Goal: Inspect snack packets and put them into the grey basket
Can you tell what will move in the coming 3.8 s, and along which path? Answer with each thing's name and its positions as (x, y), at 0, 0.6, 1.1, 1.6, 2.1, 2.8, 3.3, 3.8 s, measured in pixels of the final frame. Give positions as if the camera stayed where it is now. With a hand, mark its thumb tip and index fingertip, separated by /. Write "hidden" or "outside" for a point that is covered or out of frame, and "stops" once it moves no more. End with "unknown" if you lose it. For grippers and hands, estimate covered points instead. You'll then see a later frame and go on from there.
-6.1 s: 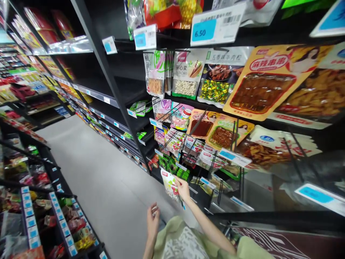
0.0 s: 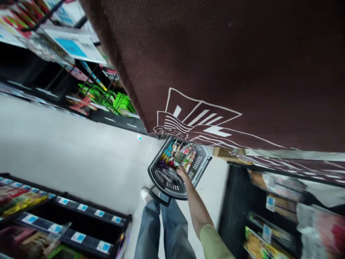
white and green hawthorn snack packet: (184, 158) (163, 242) outside hidden hidden hidden hidden hidden
right hand: (177, 167)/(176, 165) (171, 222)/(169, 217) unknown

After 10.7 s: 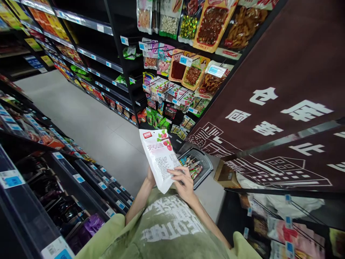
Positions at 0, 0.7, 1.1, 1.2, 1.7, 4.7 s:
white and green hawthorn snack packet: (161, 158) (176, 156) (174, 155) (174, 155) (174, 153) (168, 152)
left hand: (159, 158)/(167, 157) (160, 154)/(160, 151) (156, 152)/(158, 151) (156, 152)/(157, 151) (154, 152)/(155, 150) (163, 151)/(160, 149)
right hand: (173, 179)/(172, 180) (194, 163)/(189, 160) (193, 163)/(187, 158) (192, 163)/(187, 158) (194, 162)/(192, 159) (181, 160)/(179, 157)

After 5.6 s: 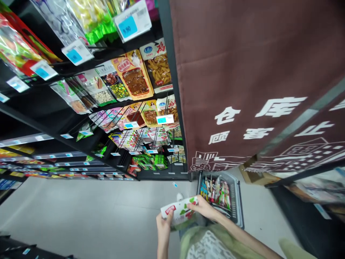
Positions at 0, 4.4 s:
white and green hawthorn snack packet: (180, 211) (163, 134)
left hand: (173, 207)/(174, 207) outside
right hand: (188, 206)/(188, 208) (222, 226)/(224, 227)

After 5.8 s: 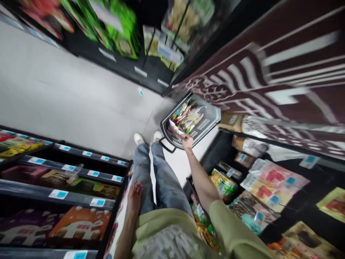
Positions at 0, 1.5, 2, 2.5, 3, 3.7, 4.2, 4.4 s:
white and purple squid strip packet: (177, 132) hidden outside outside outside outside hidden hidden

